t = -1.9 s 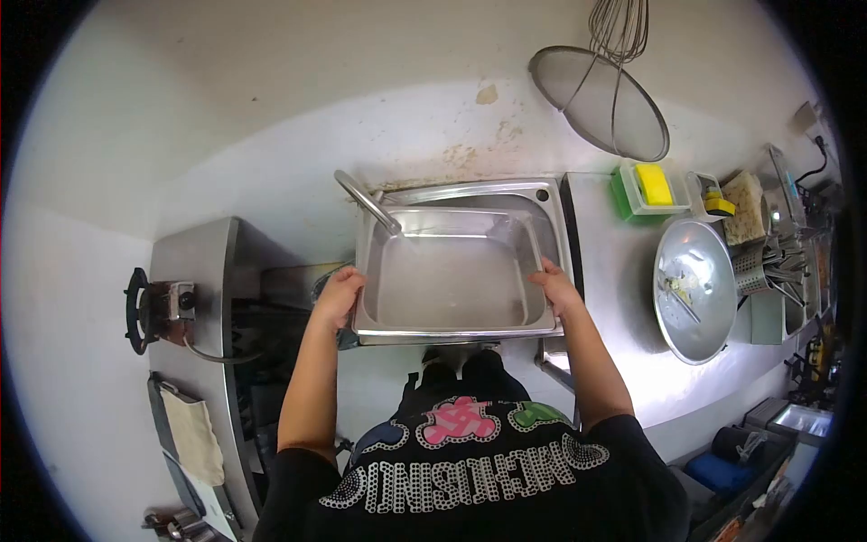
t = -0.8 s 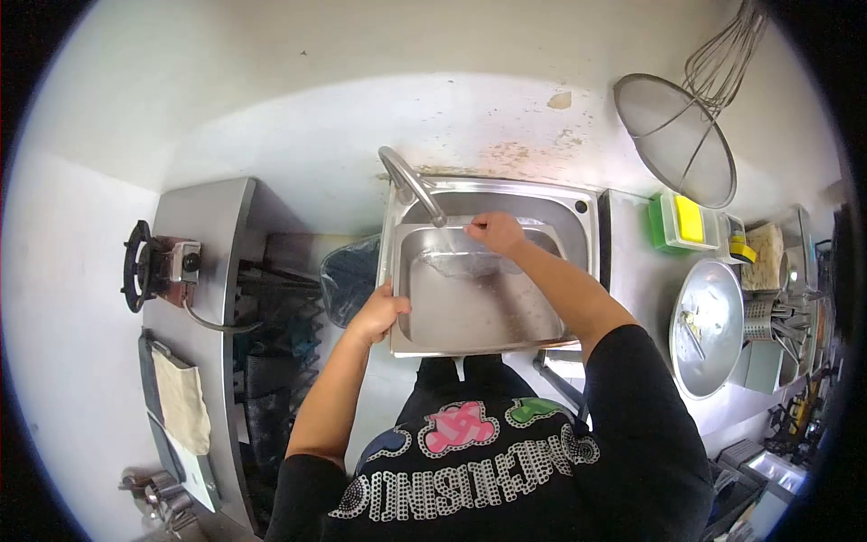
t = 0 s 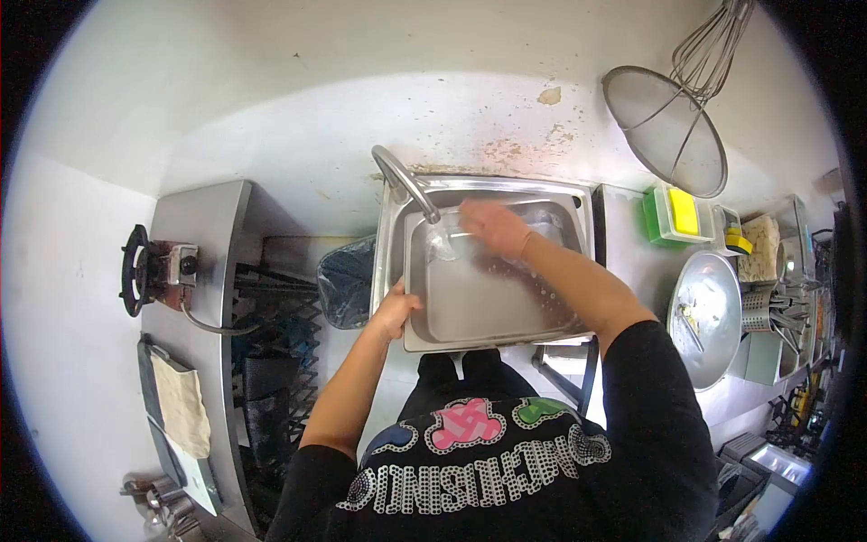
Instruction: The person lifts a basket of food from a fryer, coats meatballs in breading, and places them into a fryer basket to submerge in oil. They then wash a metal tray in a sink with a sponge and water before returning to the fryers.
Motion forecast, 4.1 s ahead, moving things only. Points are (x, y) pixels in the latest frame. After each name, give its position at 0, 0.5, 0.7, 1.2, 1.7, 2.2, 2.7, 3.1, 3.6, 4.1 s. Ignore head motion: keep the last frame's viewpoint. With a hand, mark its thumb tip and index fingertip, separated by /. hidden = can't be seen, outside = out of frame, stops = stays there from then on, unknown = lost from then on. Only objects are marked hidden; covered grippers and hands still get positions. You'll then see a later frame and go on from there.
rectangular stainless steel tray: (496, 274) (497, 236) (482, 237) (473, 242) (462, 265) (459, 280) (472, 281) (495, 291) (505, 242) (496, 219)
left hand: (420, 303)/(422, 273) (428, 255)/(426, 243) (422, 259)/(419, 249) (428, 270)/(407, 243) (426, 299)/(396, 253) (414, 304)/(386, 257) (421, 237)/(412, 243) (417, 279)/(426, 289) (436, 251)/(432, 245) (423, 226)/(423, 222)
right hand: (468, 237)/(460, 219) (430, 274)/(428, 243) (419, 295)/(421, 269) (514, 279)/(513, 274) (539, 261)/(529, 253) (543, 254)/(532, 249) (520, 307)/(511, 297) (567, 293)/(562, 281) (579, 272)/(589, 258) (562, 249)/(568, 249)

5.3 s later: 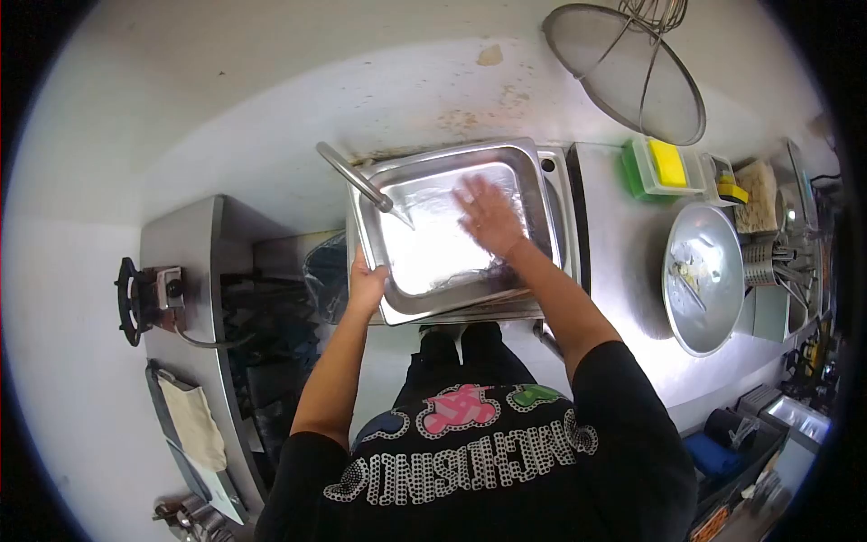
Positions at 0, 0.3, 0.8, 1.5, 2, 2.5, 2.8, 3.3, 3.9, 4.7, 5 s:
rectangular stainless steel tray: (454, 230) (473, 243) (469, 244) (498, 248) (485, 231) (526, 217) (509, 226) (472, 279) (523, 374) (529, 429) (515, 373)
left hand: (385, 270)/(381, 238) (406, 276)/(399, 241) (404, 278)/(400, 245) (416, 274)/(418, 239) (413, 255)/(411, 231) (440, 226)/(443, 234) (439, 239)/(440, 241) (376, 183)/(384, 170) (380, 175)/(395, 161) (388, 224)/(395, 217) (453, 243)/(471, 261)
right hand: (462, 220)/(456, 192) (438, 263)/(427, 234) (469, 192)/(474, 188) (425, 207)/(430, 208) (522, 213)/(523, 189) (600, 239)/(607, 195) (586, 275)/(608, 214) (549, 364)/(558, 317) (549, 393)/(552, 370) (531, 420)/(539, 418) (560, 459)/(542, 464)

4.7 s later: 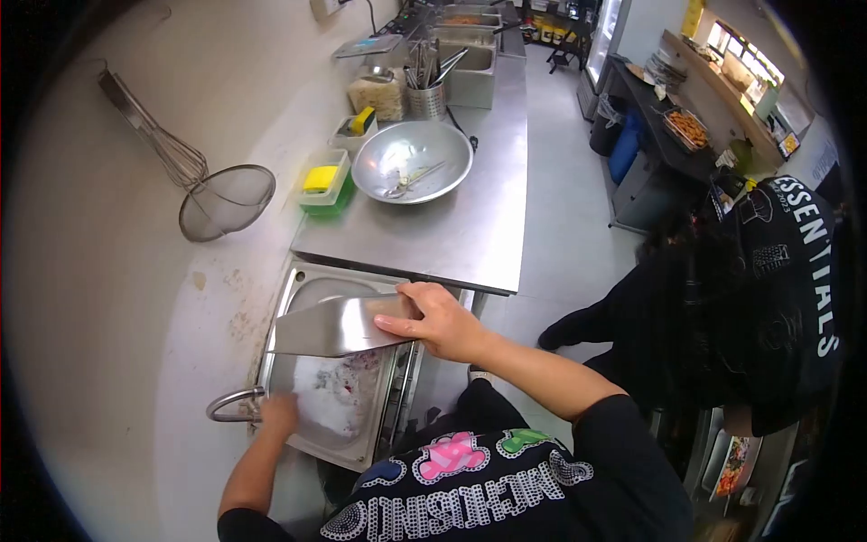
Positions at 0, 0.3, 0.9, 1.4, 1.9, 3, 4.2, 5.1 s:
rectangular stainless steel tray: (345, 325) (351, 339) (413, 224) (420, 155) (413, 144) (412, 137) stops
wire fryer basket of meatballs with black handle: (463, 37) (463, 37) (463, 37) (463, 37) (463, 37) (463, 37) (472, 32) (468, 19)
left hand: (291, 409)/(290, 403) (304, 363)/(323, 355) (340, 314)/(345, 306) (372, 195)/(368, 209) (389, 173)/(387, 197) (508, 99)/(505, 96) (499, 27)/(501, 29) (511, 25)/(506, 27)
right hand: (415, 332)/(378, 322) (426, 306)/(397, 320) (460, 157)/(440, 135) (456, 109)/(452, 127) (429, 107)/(431, 123) (560, 92)/(560, 96) (608, 63)/(608, 62) (554, 37)/(551, 36)

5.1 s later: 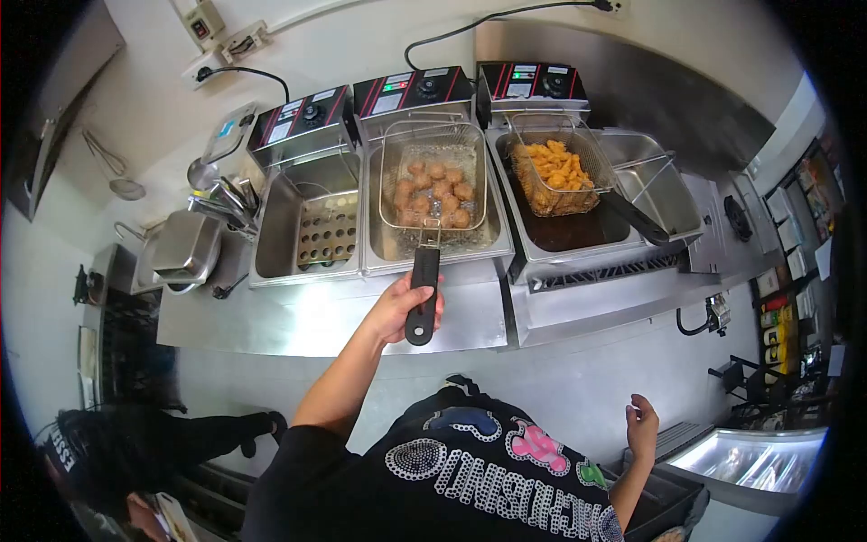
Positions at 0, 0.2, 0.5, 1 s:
left hand: (431, 290)/(438, 279) (427, 288)/(435, 276) (427, 290)/(435, 278) (432, 257)/(439, 260)
right hand: (631, 409)/(636, 397) (625, 409)/(631, 397) (624, 420)/(631, 409) (618, 441)/(626, 430)

